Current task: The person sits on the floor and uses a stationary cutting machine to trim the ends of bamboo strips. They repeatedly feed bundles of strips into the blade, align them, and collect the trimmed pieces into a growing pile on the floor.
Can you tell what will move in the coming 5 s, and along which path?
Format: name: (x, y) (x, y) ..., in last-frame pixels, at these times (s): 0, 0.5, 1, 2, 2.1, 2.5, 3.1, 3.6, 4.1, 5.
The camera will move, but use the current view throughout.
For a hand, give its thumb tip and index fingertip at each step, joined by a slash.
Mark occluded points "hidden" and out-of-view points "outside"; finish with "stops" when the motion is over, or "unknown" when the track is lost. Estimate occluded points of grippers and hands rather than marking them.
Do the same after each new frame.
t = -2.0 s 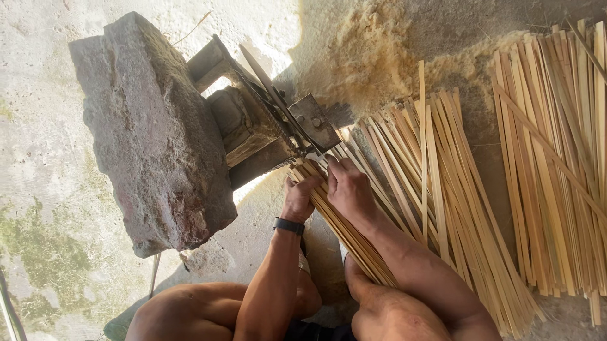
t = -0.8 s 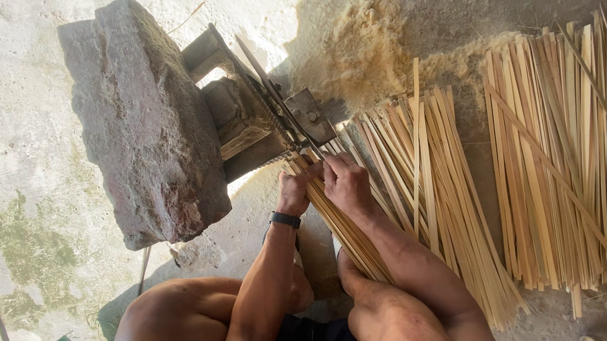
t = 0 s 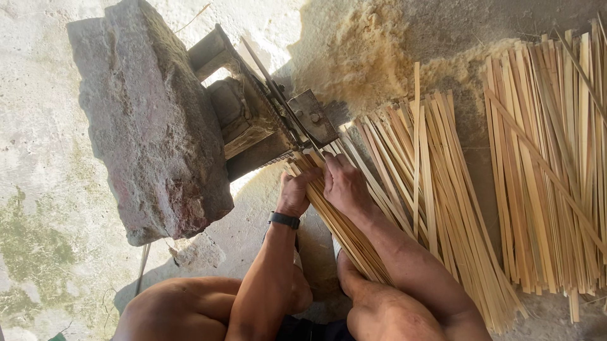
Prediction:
thin bamboo strip: hidden hidden hidden hidden hidden (375, 212) (360, 201) hidden hidden hidden
thin bamboo strip: hidden hidden hidden hidden hidden hidden hidden (365, 217) (362, 205) (363, 203)
left hand: (316, 173)/(319, 167) (321, 171)/(319, 160) (316, 170)/(317, 163) (306, 189)/(312, 161) (312, 185)/(315, 160) (316, 176)/(317, 169) stops
right hand: (328, 168)/(329, 157) (349, 190)/(350, 179) (332, 175)/(338, 171) (361, 197)/(378, 177) (355, 207)/(370, 184) (357, 199)/(357, 193) (333, 171)/(332, 164) (345, 203)/(348, 188) (340, 186)/(343, 182) (341, 183)/(340, 174)

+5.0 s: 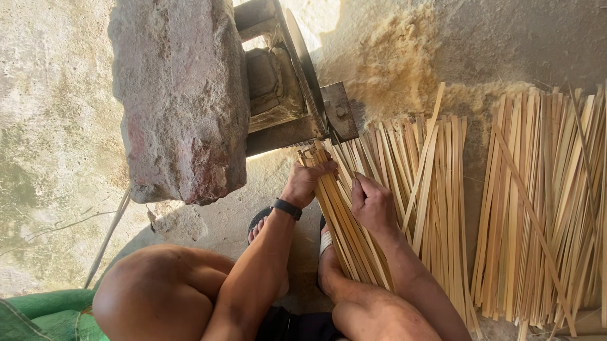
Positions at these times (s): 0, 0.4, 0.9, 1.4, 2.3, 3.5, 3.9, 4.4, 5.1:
thin bamboo strip: hidden hidden hidden (367, 221) (367, 218) (367, 201) hidden hidden hidden
right hand: (355, 181)/(354, 172) (343, 160)/(343, 164) (370, 196)/(358, 199) (350, 196)/(353, 187) (350, 202)/(359, 190) (343, 160)/(344, 157) (354, 198)/(356, 188) (360, 191)/(362, 183) (364, 186)/(366, 181)

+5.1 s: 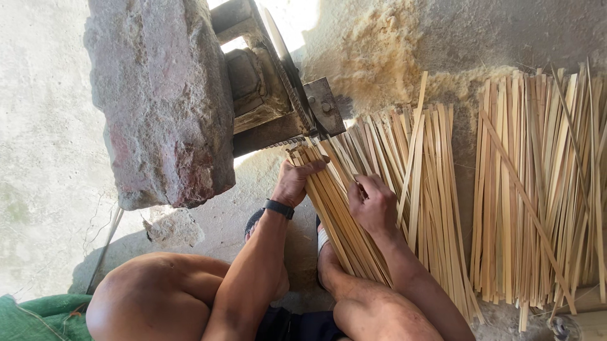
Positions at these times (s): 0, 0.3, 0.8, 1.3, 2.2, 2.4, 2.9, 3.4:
thin bamboo strip: hidden (360, 215) (360, 201) (360, 198) (354, 190) (365, 198) (359, 195) hidden
right hand: (352, 180)/(354, 174) (339, 196)/(341, 193) (345, 177)/(343, 174) (339, 167)/(341, 167) (330, 159)/(336, 164) (346, 174)/(355, 178) (339, 164)/(340, 157) (343, 193)/(350, 182)

